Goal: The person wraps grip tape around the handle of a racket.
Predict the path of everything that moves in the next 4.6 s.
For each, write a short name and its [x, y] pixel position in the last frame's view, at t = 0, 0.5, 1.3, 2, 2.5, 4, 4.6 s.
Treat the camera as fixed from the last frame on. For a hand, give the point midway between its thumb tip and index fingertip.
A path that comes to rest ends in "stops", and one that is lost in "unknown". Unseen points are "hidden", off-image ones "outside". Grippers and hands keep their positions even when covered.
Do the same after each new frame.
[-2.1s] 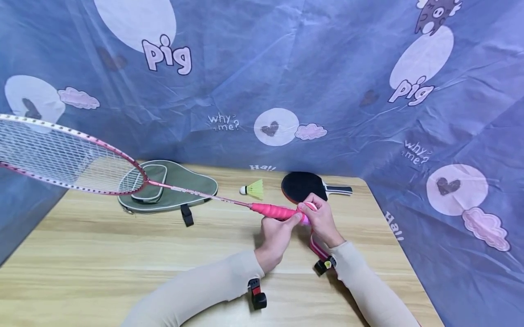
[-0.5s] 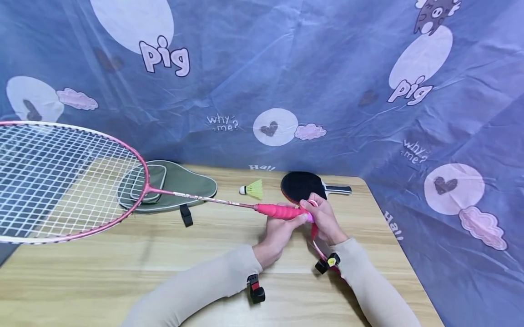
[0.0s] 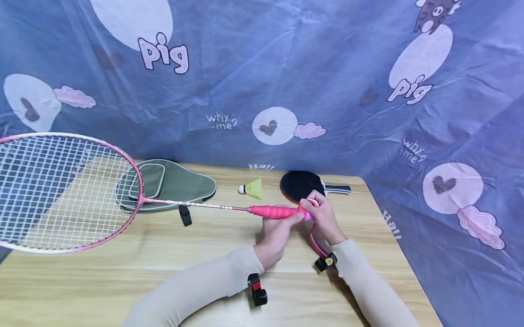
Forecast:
pink badminton racket: [162, 202] [162, 201] [170, 194] [158, 208] [170, 186] [167, 194] [165, 199]

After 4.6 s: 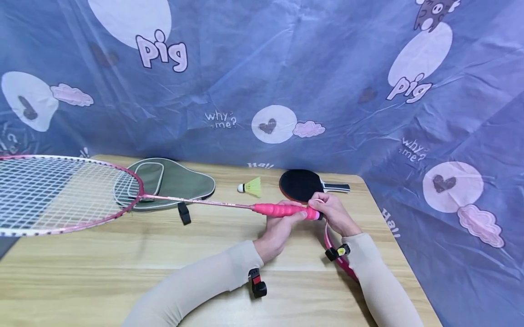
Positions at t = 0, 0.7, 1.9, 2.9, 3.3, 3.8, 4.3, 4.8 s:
pink badminton racket: [164, 198] [167, 201] [168, 180] [172, 167] [170, 182] [172, 175] [164, 159] [163, 167]
pink grip tape: [295, 211] [298, 214] [292, 204] [296, 209] [299, 210] [300, 210] [292, 203] [288, 202]
left hand: [309, 209] [313, 215] [311, 200] [317, 213] [314, 215] [316, 215] [310, 197] [304, 197]

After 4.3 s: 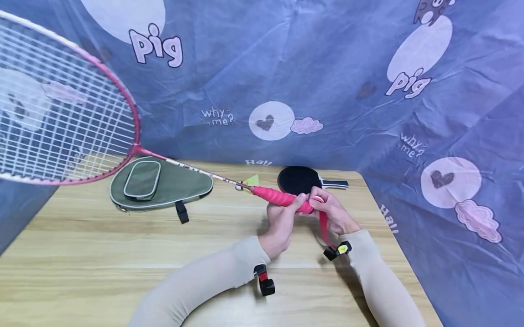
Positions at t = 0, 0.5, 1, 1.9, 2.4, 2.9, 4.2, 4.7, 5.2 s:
pink badminton racket: [160, 157] [158, 166] [162, 168] [166, 184] [165, 176] [168, 175] [169, 164] stops
pink grip tape: [290, 201] [286, 200] [290, 204] [302, 210] [293, 204] stops
left hand: [308, 195] [302, 195] [310, 205] [321, 212] [313, 200] [317, 209] [312, 201] [319, 209] [314, 202]
right hand: [318, 204] [313, 205] [321, 214] [329, 207] [325, 205] [331, 208] stops

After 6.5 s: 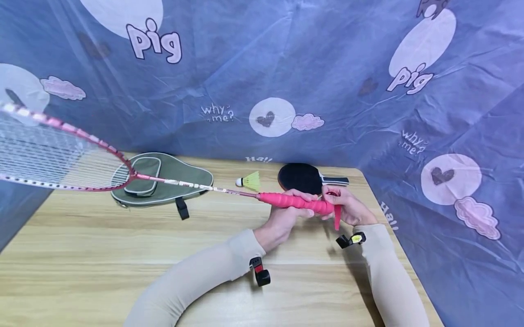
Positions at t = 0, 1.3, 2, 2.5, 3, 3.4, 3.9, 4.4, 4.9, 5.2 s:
pink badminton racket: [160, 180] [161, 170] [162, 179] [167, 178] [164, 175] [162, 181] [161, 192] [160, 208] [159, 193] [161, 189]
pink grip tape: [299, 203] [298, 199] [298, 198] [299, 201] [293, 195] [294, 196] [295, 197] [292, 192] [287, 190] [287, 191]
left hand: [320, 207] [320, 200] [313, 196] [318, 202] [309, 190] [308, 193] [312, 195] [309, 187] [302, 183] [302, 184]
right hand: [332, 201] [329, 199] [330, 196] [330, 196] [324, 193] [325, 191] [327, 188] [326, 186] [322, 185] [321, 188]

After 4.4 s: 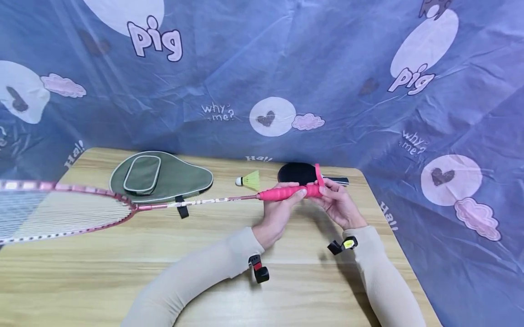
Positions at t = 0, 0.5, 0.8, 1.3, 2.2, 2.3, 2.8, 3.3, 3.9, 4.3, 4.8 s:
pink badminton racket: [160, 206] [159, 191] [161, 187] [166, 197] [166, 191] [169, 195] [172, 194] [183, 185] [182, 185] [164, 176] [157, 142]
pink grip tape: [291, 192] [286, 190] [286, 191] [292, 196] [287, 202] [286, 201] [288, 200] [297, 196] [293, 200] [271, 216] [251, 230]
left hand: [308, 187] [301, 183] [301, 184] [307, 193] [300, 203] [293, 200] [266, 193] [262, 187] [239, 188] [225, 189] [212, 186]
right hand: [325, 187] [321, 185] [320, 188] [321, 193] [318, 204] [318, 202] [320, 201] [331, 196] [325, 204] [304, 228] [272, 259]

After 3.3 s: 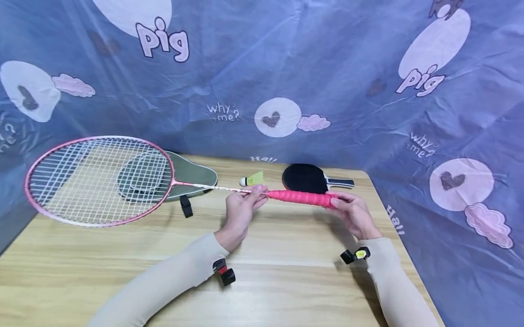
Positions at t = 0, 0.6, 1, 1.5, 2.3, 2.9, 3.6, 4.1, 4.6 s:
pink badminton racket: [188, 184] [187, 185] [170, 176] [164, 142] [230, 122] [256, 159] [259, 194] [271, 201] [274, 209]
pink grip tape: [301, 197] [298, 202] [275, 217] [255, 231] [215, 265] [159, 265] [167, 248] [171, 238] [171, 229]
left hand: [267, 188] [243, 189] [230, 189] [217, 186] [231, 191] [221, 208] [214, 224] [175, 238] [163, 234]
right hand: [336, 198] [330, 206] [308, 230] [276, 261] [238, 272] [341, 161] [357, 170] unknown

